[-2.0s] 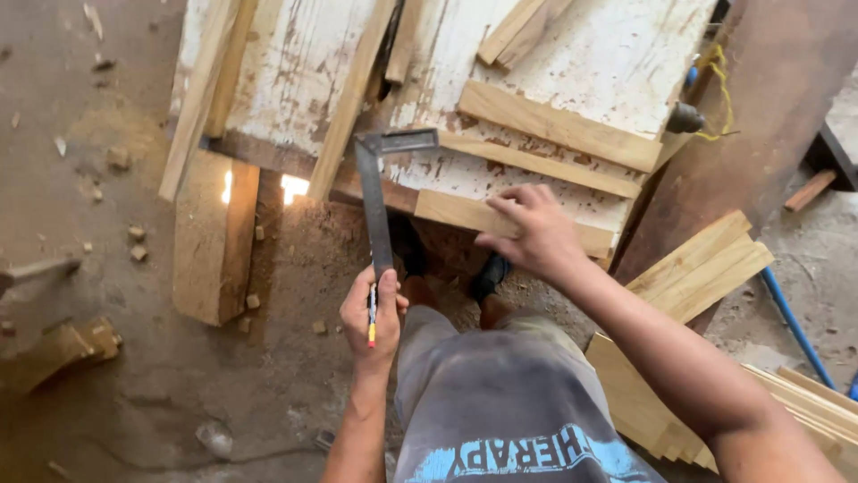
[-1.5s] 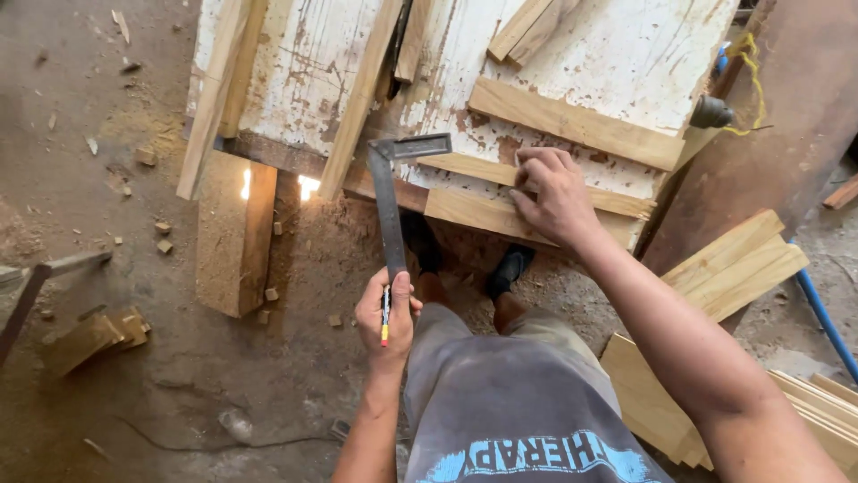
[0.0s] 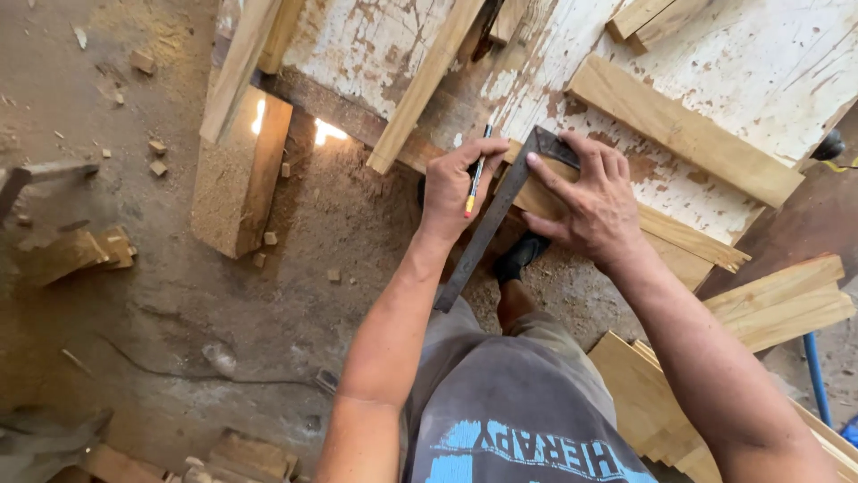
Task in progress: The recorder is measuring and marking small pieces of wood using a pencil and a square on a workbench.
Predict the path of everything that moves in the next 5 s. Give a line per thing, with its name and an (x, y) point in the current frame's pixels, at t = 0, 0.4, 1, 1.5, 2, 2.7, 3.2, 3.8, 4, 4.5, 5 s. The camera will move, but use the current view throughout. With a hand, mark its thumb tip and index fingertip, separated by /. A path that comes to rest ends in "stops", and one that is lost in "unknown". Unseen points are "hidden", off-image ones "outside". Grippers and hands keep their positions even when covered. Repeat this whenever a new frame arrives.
pencil with yellow and red end: (477, 172) (478, 169) (478, 169) (467, 206) (470, 210) (607, 405) (710, 285) (714, 277) (711, 275) (763, 294) (618, 267)
metal try square: (496, 208) (496, 205) (495, 203) (497, 206) (500, 205) (733, 311) (857, 392) (819, 375) (823, 374) outside (760, 400)
narrow wood strip with notched ends: (633, 215) (633, 213) (631, 211) (628, 216) (629, 219) (627, 212) (627, 212) (632, 222) (632, 222) (701, 239) (653, 271)
left hand: (501, 156)/(504, 143) (504, 157)/(507, 144) (502, 156)/(504, 141) (500, 174)/(500, 160) (498, 178)/(501, 171) (632, 373)/(631, 344) (782, 281)/(749, 282) (762, 263)/(730, 279) (758, 262)/(727, 278) (830, 276)/(827, 254) (712, 224)/(640, 205)
right hand: (527, 222)/(528, 159) (529, 224)/(526, 161) (527, 223)/(526, 161) (521, 223)/(526, 164) (525, 222)/(527, 166) (751, 266)/(770, 247) (791, 288)/(748, 255) (737, 277)/(733, 254) (738, 277)/(733, 255) (784, 285)/(769, 278) (729, 345)/(766, 328)

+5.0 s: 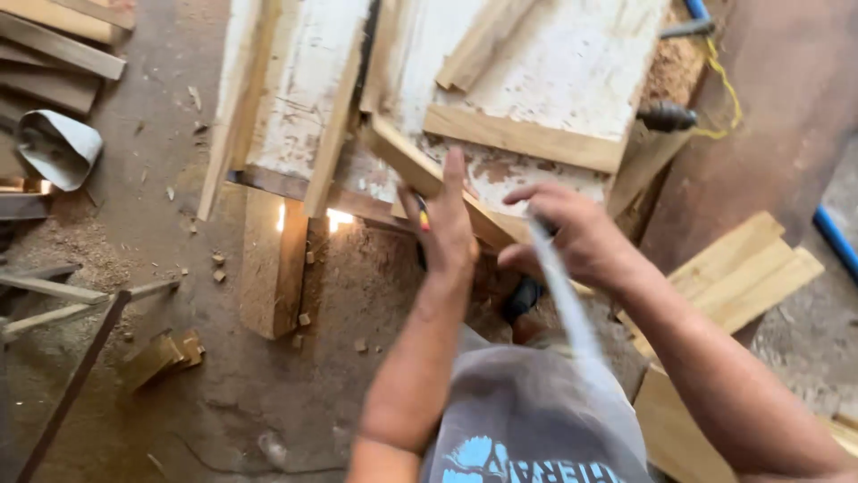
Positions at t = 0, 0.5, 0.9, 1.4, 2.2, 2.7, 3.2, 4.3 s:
pencil with yellow and red end: (421, 211) (374, 226) (384, 299) (360, 287) (375, 236) (367, 228) (302, 249) (427, 169)
metal try square: (560, 288) (508, 294) (411, 247) (397, 231) (393, 242) (394, 242) (398, 247) (744, 316)
narrow wood strip with notched ends: (476, 215) (464, 207) (484, 217) (484, 208) (489, 208) (494, 209) (505, 215) (502, 178)
left hand: (459, 158)/(430, 165) (383, 211)/(366, 195) (395, 280)/(399, 263) (373, 263)/(369, 251) (388, 211)/(378, 204) (385, 206)/(383, 209) (319, 202)/(331, 201) (440, 172)/(443, 147)
right hand: (514, 247)/(547, 228) (483, 225)/(497, 215) (429, 197)/(412, 159) (421, 218)/(401, 188) (422, 216)/(401, 190) (422, 219)/(400, 193) (431, 219)/(413, 190) (628, 245)/(632, 262)

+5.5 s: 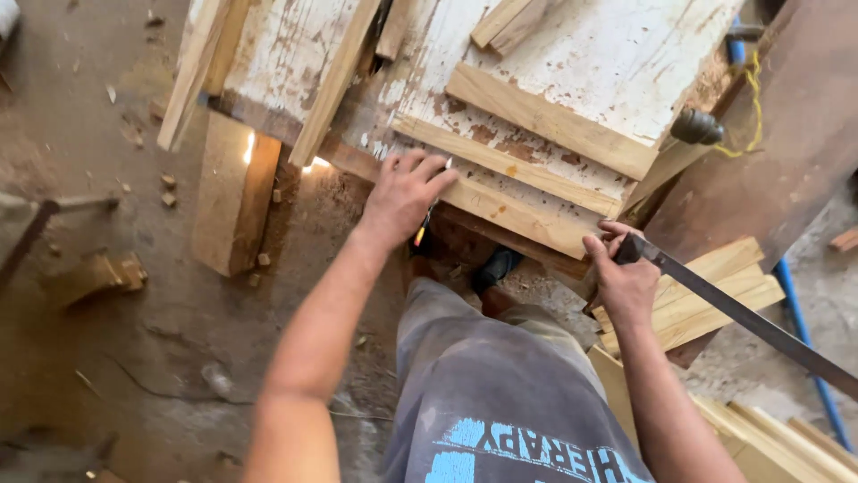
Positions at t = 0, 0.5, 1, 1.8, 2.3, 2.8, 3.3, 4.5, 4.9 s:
pencil with yellow and red end: (429, 212) (398, 252) (403, 223) (459, 136) (456, 132) (440, 128) (481, 162) (270, 64) outside
metal try square: (735, 310) (604, 290) (688, 240) (609, 244) (714, 293) (721, 280) (758, 366) (595, 403) (625, 432)
narrow wood strip with notched ends: (507, 164) (507, 164) (507, 164) (507, 164) (496, 164) (497, 163) (510, 158) (265, 4) (262, 33)
short flat wooden board: (499, 209) (461, 235) (471, 245) (486, 211) stops
long wood strip: (198, 56) (198, 56) (198, 56) (198, 56) (198, 56) (198, 56) (198, 56) (198, 56) outside
left hand: (433, 193)/(453, 171) (424, 204)/(435, 189) (432, 184)/(428, 175) (501, 122)/(476, 146) (497, 126)/(475, 150) (498, 123)/(485, 138) (491, 164)/(502, 142) (269, 35)/(240, 19) outside
right hand: (592, 236)/(609, 251) (496, 325)/(526, 327) (536, 265)/(556, 275) (562, 224)/(591, 229) (573, 202)/(596, 203) (575, 203)/(600, 211) (649, 292)/(655, 310) (550, 338)/(545, 366) (590, 380)/(573, 414)

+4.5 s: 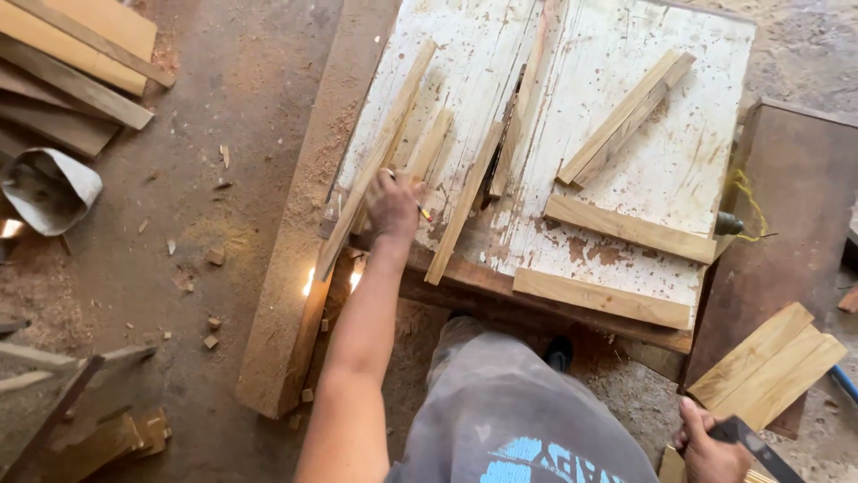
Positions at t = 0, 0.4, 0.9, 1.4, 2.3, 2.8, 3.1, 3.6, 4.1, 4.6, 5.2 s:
pencil with yellow and red end: (413, 203) (339, 165) (364, 187) (387, 196) (419, 209) (589, 295) (631, 336) (781, 375) (831, 348) (843, 357) (655, 257)
metal try square: (764, 453) outside outside outside outside outside outside outside outside outside outside
narrow wood strip with notched ends: (417, 164) (416, 182) (416, 182) (409, 154) (425, 164) stops
short flat wooden board: (601, 298) (601, 298) (601, 298) (601, 298) (601, 298) (634, 305) (671, 321) (820, 358) outside outside outside
flat wooden board: (630, 229) (630, 229) (630, 229) (630, 229) (630, 229) (630, 229) (630, 229) (630, 229) (630, 229) (630, 229) (672, 250)
long wood strip: (377, 158) (342, 106) (371, 145) (385, 138) (408, 139) stops
medium wood strip: (464, 204) (464, 204) (464, 204) (464, 204) (442, 170) (471, 176) stops
left hand: (415, 183)/(392, 175) (347, 144)/(340, 154) (374, 167)/(362, 164) (399, 184)/(369, 166) (434, 205)/(425, 192) (604, 310)/(609, 274) (650, 343)/(651, 312) (788, 390)/(781, 345) outside/(839, 311) (856, 366)/(850, 313) (666, 267)/(668, 240)
right hand: (690, 399)/(696, 429) (726, 444)/outside (711, 420)/(711, 456) (709, 440)/(721, 477) (712, 459)/outside (746, 467)/(745, 482) (783, 475)/(771, 479) outside (856, 481)/(845, 480) (852, 345)/(831, 332) outside

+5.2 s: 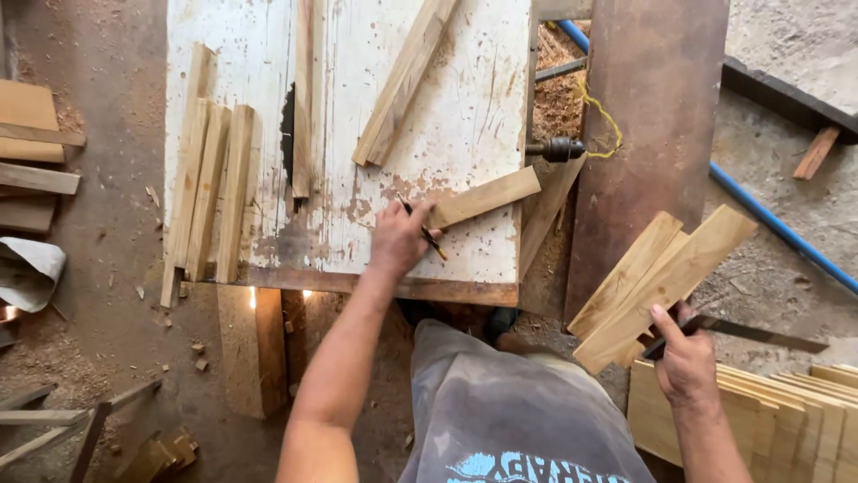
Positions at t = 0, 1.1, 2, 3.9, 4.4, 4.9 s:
pencil with yellow and red end: (422, 228) (614, 186) (574, 247) (392, 158) (364, 187) (345, 212)
metal try square: (744, 331) (833, 254) (789, 332) hidden hidden hidden
short flat wooden board: (665, 288) (660, 173) stops
flat wooden board: (472, 203) (623, 154) (598, 193) (412, 279) stops
plain wood strip: (416, 78) (416, 78) (416, 78) (416, 78) (420, 101) (425, 159)
plain wood strip: (398, 76) (398, 76) (398, 76) (426, 70) (398, 86) (385, 115)
left hand: (439, 234)/(431, 205) (629, 195)/(616, 165) (598, 245)/(579, 211) (405, 167)/(390, 141) (360, 176)/(366, 177) (361, 221)/(371, 206)
right hand: (657, 309)/(661, 285) (706, 210)/(726, 198) (675, 288)/(680, 279) unknown

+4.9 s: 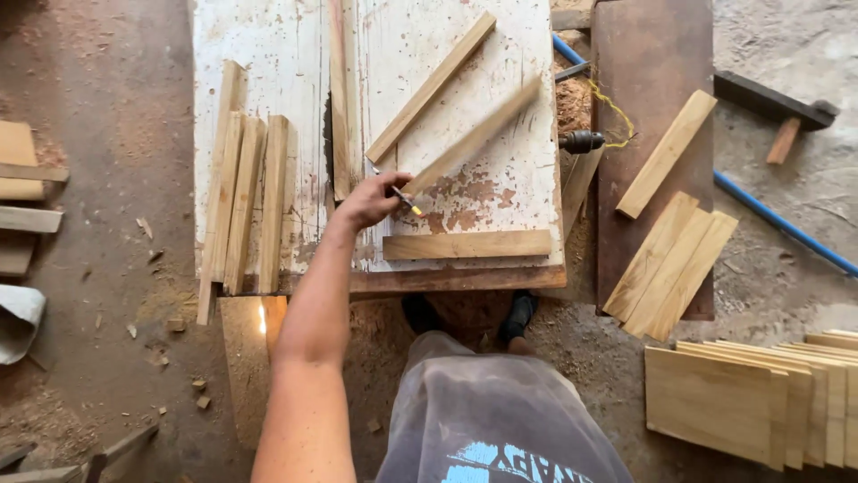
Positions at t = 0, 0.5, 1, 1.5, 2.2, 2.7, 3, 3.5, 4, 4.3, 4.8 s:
pencil with yellow and red end: (395, 190) (430, 213) (435, 193) (415, 224) (362, 311) (379, 281) (377, 281) (378, 281) (348, 258) (355, 258) (340, 281)
metal try square: hidden (746, 338) (720, 307) (595, 284) (377, 216) (385, 196) stops
plain wood strip: (469, 140) (490, 216) (473, 197) (481, 216) (476, 230) (461, 230) (460, 227) (459, 228) (460, 228) (464, 224) (470, 226)
left hand: (412, 197)/(419, 185) (433, 223)/(442, 208) (442, 198)/(441, 190) (430, 217)/(427, 196) (361, 287)/(360, 279) (376, 263)/(373, 259) (374, 262)/(372, 257) (374, 262)/(371, 258) (355, 239)/(352, 233) (372, 238)/(370, 233) (355, 256)/(354, 251)

